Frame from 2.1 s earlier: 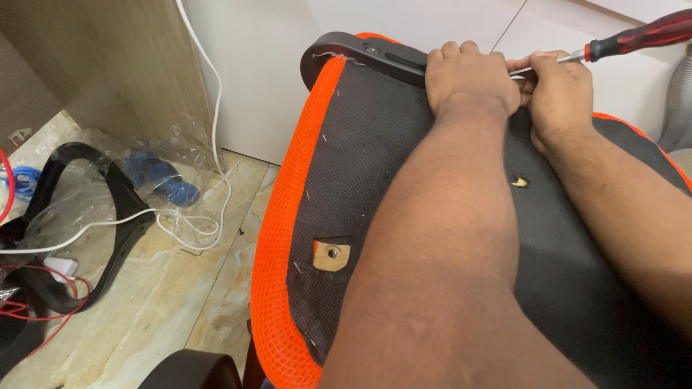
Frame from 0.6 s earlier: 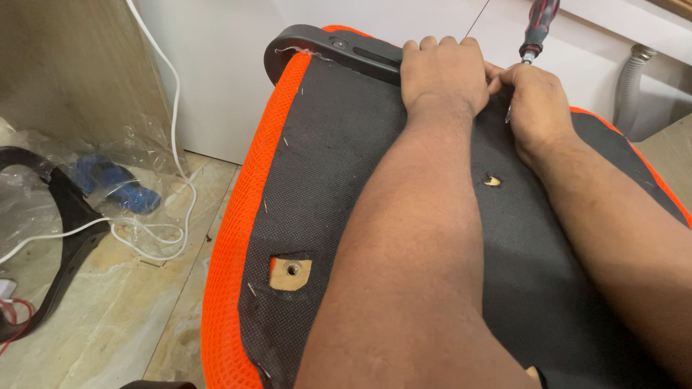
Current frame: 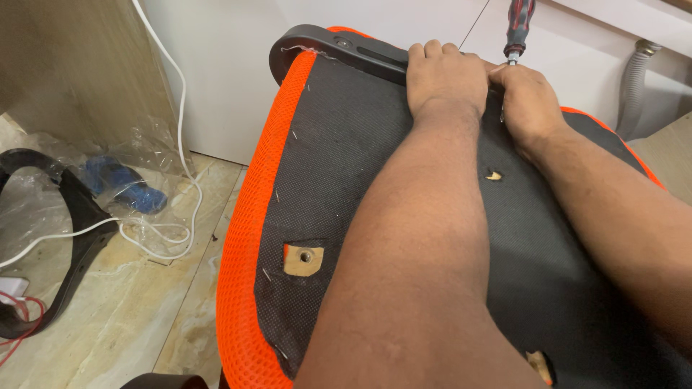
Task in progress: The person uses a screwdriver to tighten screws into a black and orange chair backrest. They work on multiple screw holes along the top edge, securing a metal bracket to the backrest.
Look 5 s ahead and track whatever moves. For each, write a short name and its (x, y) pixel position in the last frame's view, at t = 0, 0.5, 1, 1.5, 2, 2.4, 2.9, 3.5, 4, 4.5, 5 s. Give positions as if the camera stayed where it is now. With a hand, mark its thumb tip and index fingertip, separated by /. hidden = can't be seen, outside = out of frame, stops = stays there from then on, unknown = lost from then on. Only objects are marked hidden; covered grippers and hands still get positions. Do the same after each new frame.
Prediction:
red and black screwdriver: (516, 43) (504, 44) (510, 44) (510, 43) (509, 44) (505, 43) (515, 38) (508, 40) (502, 39) (509, 37) (523, 37)
right hand: (496, 75)/(474, 84) (490, 72)/(472, 82) (495, 75)/(469, 79) (495, 77)/(474, 80) (493, 75)/(469, 78) (490, 78)/(468, 76) (497, 68)/(473, 66) (493, 72)/(473, 66) (494, 71)/(478, 67) (501, 65)/(484, 64) (514, 62)/(500, 64)

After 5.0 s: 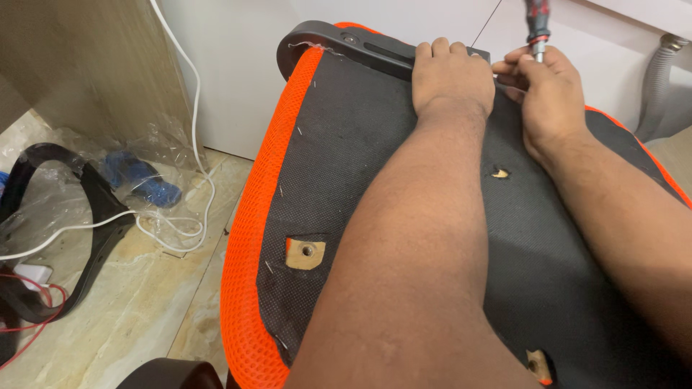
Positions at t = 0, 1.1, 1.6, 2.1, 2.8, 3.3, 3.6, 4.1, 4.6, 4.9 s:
red and black screwdriver: (537, 31) (552, 42) (543, 41) (539, 43) (537, 47) (555, 33) (562, 16) (545, 18) (544, 13) (541, 10)
left hand: (475, 87)/(465, 77) (478, 94)/(472, 77) (476, 72)/(473, 74) (488, 78)/(477, 72) (468, 58)/(471, 67) (472, 83)/(468, 80) stops
right hand: (527, 57)/(513, 59) (554, 61)/(533, 68) (548, 61)/(526, 68) (544, 67)/(524, 70) (543, 68)/(523, 72) (551, 54)/(530, 53) (530, 33)/(530, 30) (511, 28)/(518, 23) (507, 28)/(516, 22) (505, 27)/(514, 21)

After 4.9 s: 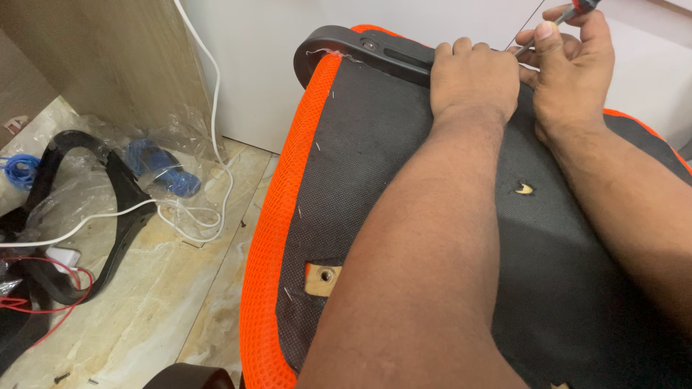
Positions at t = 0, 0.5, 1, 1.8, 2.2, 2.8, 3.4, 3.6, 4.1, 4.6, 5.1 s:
red and black screwdriver: (584, 4) (557, 7) (560, 6) (550, 3) (574, 2) outside outside outside outside outside outside
left hand: (500, 84)/(496, 78) (501, 87)/(495, 82) (502, 99)/(496, 87) (507, 93)/(497, 81) (510, 92)/(499, 78) (509, 92)/(501, 80) (512, 91)/(502, 78) (512, 93)/(502, 75) (512, 94)/(502, 68) stops
right hand: (542, 23)/(552, 16) (534, 20)/(551, 0) (534, 28)/outside (511, 40)/(510, 34) (516, 40)/(527, 38) (523, 36)/(526, 24) (525, 36)/(522, 27) (521, 36)/(525, 34) (524, 40)/(524, 29) (531, 38)/(527, 41) (526, 37)/(528, 40)

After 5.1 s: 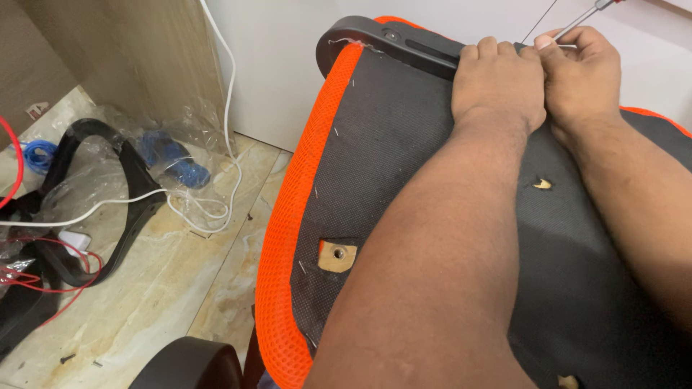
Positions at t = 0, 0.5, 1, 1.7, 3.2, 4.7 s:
red and black screwdriver: (607, 3) (627, 7) (627, 9) (644, 41) (659, 44) (637, 13)
left hand: (523, 95)/(517, 66) (524, 96)/(516, 71) (524, 93)/(515, 70) (527, 95)/(511, 76) (561, 94)/(519, 73) (529, 82)/(508, 58)
right hand: (541, 39)/(544, 42) (540, 39)/(543, 43) (542, 37)/(542, 44) (562, 40)/(558, 45) (571, 43)/(566, 48) (545, 35)/(544, 39)

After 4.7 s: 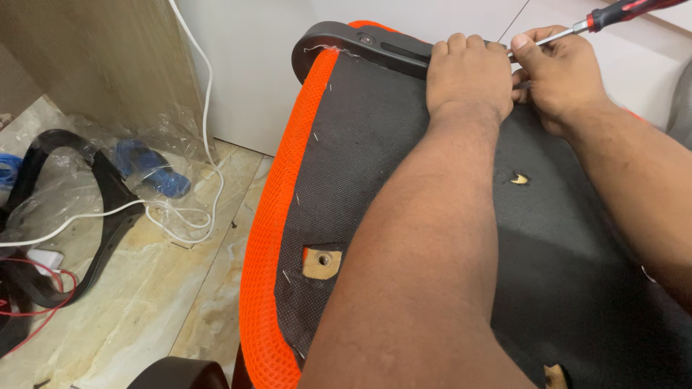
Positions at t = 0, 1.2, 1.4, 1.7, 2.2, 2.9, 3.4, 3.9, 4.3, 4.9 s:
red and black screwdriver: (601, 18) (552, 1) outside outside (576, 6) (619, 55) (609, 54) (607, 43) (607, 50) (607, 42)
left hand: (505, 86)/(484, 63) (496, 95)/(487, 71) (500, 94)/(489, 57) (498, 96)/(488, 64) (497, 93)/(485, 69) (498, 91)/(487, 63) (497, 86)/(486, 66) (497, 88)/(485, 67) (500, 86)/(485, 63) (515, 100)/(481, 76)
right hand: (518, 40)/(516, 44) (506, 35)/(509, 35) (504, 38)/(510, 40) (503, 39)/(510, 38) (505, 38)/(505, 49) (558, 57)/(535, 64) (550, 57)/(527, 68) (543, 53)/(524, 71) (548, 50)/(526, 67) (545, 54)/(528, 62)

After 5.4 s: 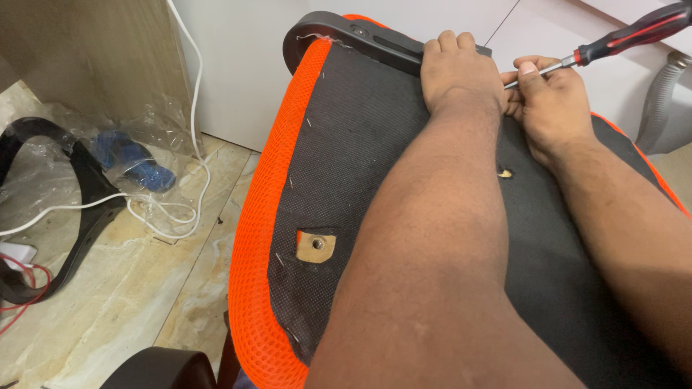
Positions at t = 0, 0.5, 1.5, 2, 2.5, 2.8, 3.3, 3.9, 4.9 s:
red and black screwdriver: (588, 54) (591, 49) (584, 61) (594, 75) (580, 64) (575, 63) (574, 56) (586, 64) (602, 77)
left hand: (507, 95)/(471, 72) (492, 86)/(476, 62) (457, 96)/(441, 67) (441, 75)/(425, 61) (528, 126)/(516, 115) (524, 121)/(517, 114) (523, 139)/(519, 124) (527, 151)/(522, 138) (530, 158)/(522, 144)
right hand: (526, 62)/(514, 60) (540, 58)/(523, 63) (552, 82)/(538, 82) (557, 93)/(553, 90) (540, 87)/(534, 86) (543, 96)/(529, 88) (542, 90)/(535, 86) (595, 69)/(580, 68) (613, 66)/(613, 52)

